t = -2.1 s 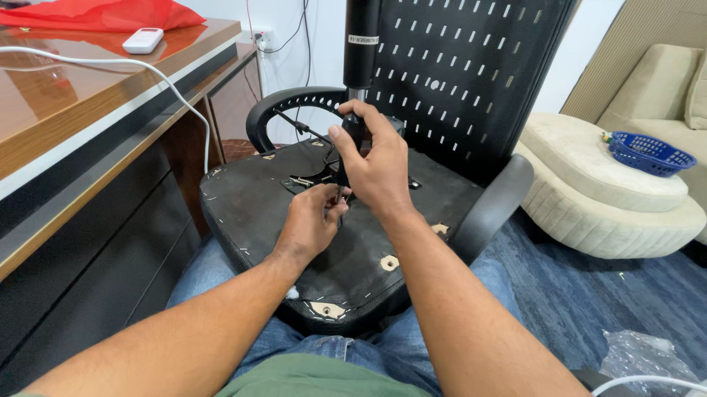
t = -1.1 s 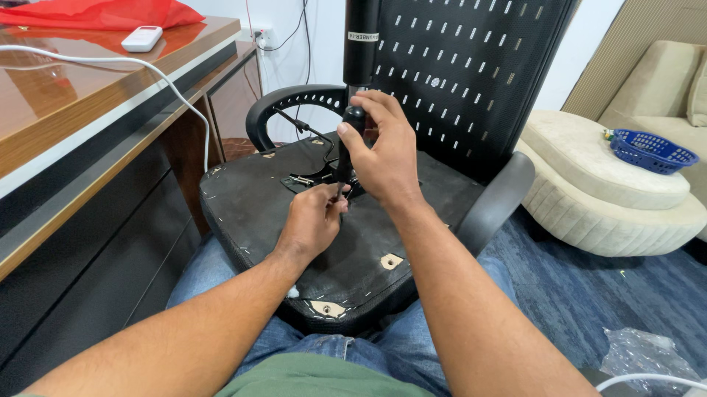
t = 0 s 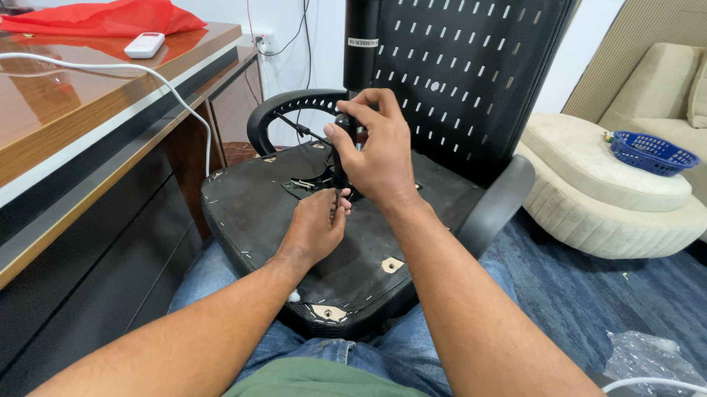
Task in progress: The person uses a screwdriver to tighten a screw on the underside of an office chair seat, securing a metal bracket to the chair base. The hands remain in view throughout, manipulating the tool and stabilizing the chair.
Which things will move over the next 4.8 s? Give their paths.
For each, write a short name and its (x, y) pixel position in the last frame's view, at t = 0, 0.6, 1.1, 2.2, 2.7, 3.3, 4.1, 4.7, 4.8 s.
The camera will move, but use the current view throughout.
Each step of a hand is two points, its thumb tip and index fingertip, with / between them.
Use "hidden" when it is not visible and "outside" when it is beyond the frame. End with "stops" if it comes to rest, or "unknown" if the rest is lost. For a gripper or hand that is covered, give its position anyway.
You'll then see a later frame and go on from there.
right hand: (331, 128)/(339, 107) (341, 122)/(347, 102) (327, 137)/(337, 109) (344, 122)/(346, 103) (336, 133)/(336, 106) (333, 125)/(329, 97) (338, 124)/(330, 108) (326, 133)/(338, 121) (326, 124)/(331, 112)

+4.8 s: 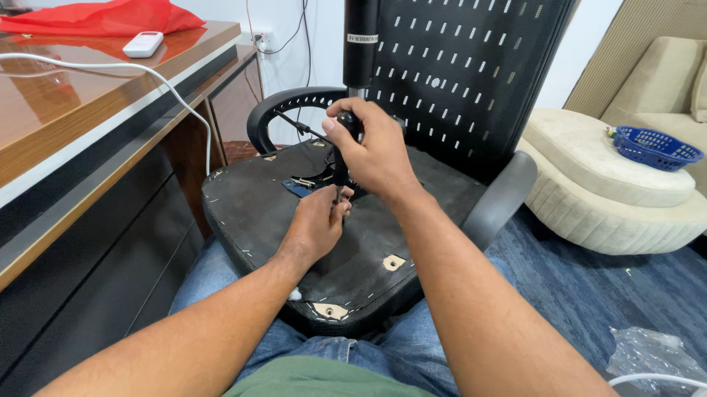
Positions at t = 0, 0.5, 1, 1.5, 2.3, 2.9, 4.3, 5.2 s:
black-handled screwdriver: (341, 165) (335, 165) (347, 164) (347, 164) (346, 164) (346, 166) (344, 148) (348, 155)
left hand: (341, 201)/(348, 194) (341, 202)/(347, 198) (340, 208)/(346, 202) (340, 210)/(345, 204) (340, 211)/(345, 204) (338, 216)/(344, 207) stops
right hand: (325, 122)/(331, 109) (326, 130)/(318, 114) (339, 120)/(337, 98) (329, 129)/(340, 118) (331, 121)/(340, 112) (325, 127)/(337, 114) (323, 148)/(334, 111) (333, 134)/(344, 116)

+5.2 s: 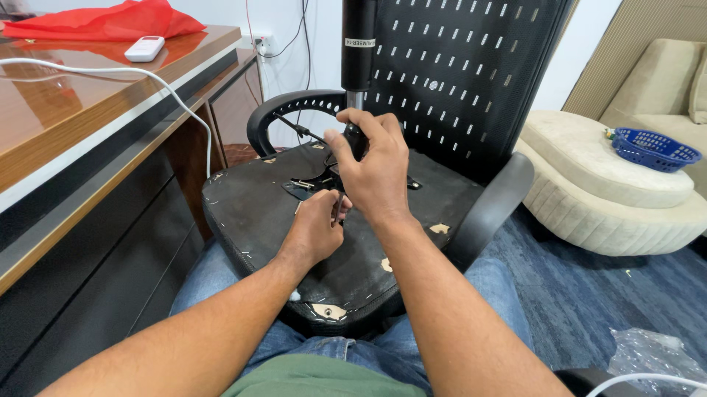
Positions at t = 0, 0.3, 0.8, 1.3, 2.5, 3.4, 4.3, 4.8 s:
left hand: (335, 219)/(344, 209) (334, 220)/(346, 207) (334, 220)/(345, 208) (330, 221)/(344, 207) (335, 219)/(343, 209) (333, 219)/(342, 207) (335, 220)/(349, 191) (340, 215)/(350, 195)
right hand: (332, 137)/(342, 119) (337, 136)/(336, 105) (353, 126)/(351, 105) (344, 131)/(355, 120) (331, 133)/(346, 115) (345, 125)/(345, 104) (352, 141)/(352, 99) (341, 133)/(350, 96)

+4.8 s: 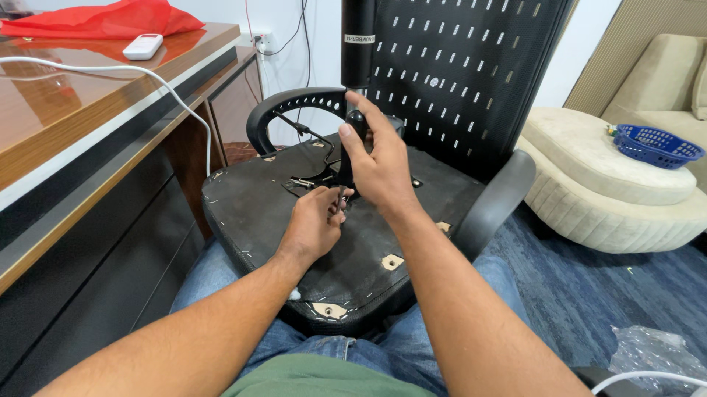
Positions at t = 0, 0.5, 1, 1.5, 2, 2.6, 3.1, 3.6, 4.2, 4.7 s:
left hand: (341, 213)/(351, 192) (335, 215)/(345, 197) (341, 208)/(343, 204) (346, 208)/(339, 206) (340, 207)/(341, 203) (339, 213)/(343, 194) (331, 220)/(341, 194) (332, 220)/(345, 192) (327, 221)/(346, 193) (327, 223)/(348, 190)
right hand: (341, 129)/(350, 92) (337, 153)/(342, 96) (351, 143)/(348, 102) (327, 149)/(334, 116) (333, 147)/(330, 103) (330, 148)/(334, 115) (355, 138)/(353, 98) (353, 131)/(353, 99) (352, 126)/(359, 90) (353, 129)/(362, 93)

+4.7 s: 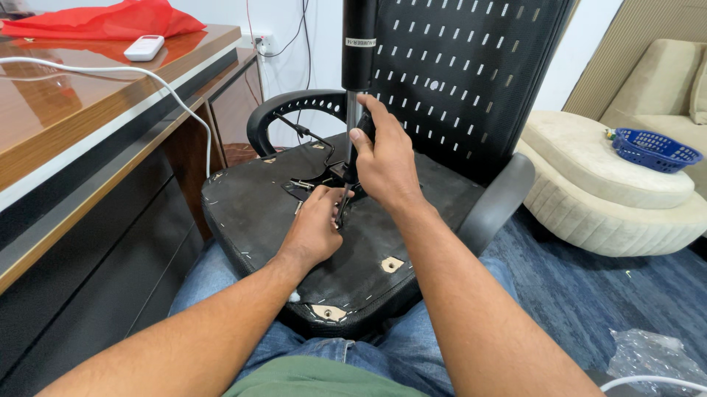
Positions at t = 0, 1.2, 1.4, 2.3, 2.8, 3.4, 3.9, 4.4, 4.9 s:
left hand: (328, 226)/(349, 192) (328, 223)/(340, 196) (328, 221)/(339, 198) (321, 222)/(337, 203) stops
right hand: (354, 131)/(363, 96) (336, 147)/(343, 101) (334, 150)/(333, 101) (349, 148)/(354, 98) (355, 147)/(369, 107) (370, 137)/(387, 99) (370, 135)/(378, 107) (365, 131)/(378, 112) (355, 133)/(366, 109)

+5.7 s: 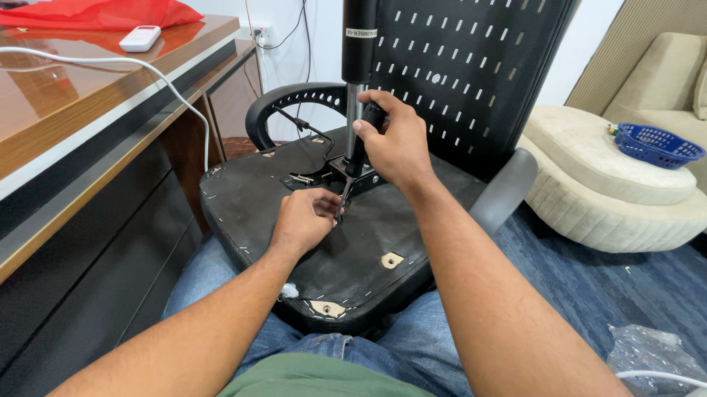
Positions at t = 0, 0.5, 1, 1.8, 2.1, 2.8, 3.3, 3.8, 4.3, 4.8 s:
black-handled screwdriver: (357, 160) (356, 160) (355, 157) (339, 156) (342, 158) stops
left hand: (329, 218)/(340, 203) (329, 217)/(339, 203) (337, 219)/(340, 202) (332, 213)/(342, 196) (342, 212)/(340, 198) (332, 210)/(343, 189) (342, 210)/(343, 195) (334, 210)/(344, 186) (338, 211)/(342, 199) (341, 213)/(345, 197)
right hand: (356, 123)/(363, 97) (350, 124)/(361, 101) (360, 122)/(362, 94) (337, 130)/(333, 90) (329, 133)/(343, 101) (345, 130)/(338, 88) (334, 134)/(345, 98) (342, 134)/(339, 88) (345, 126)/(344, 94) (335, 130)/(344, 100)

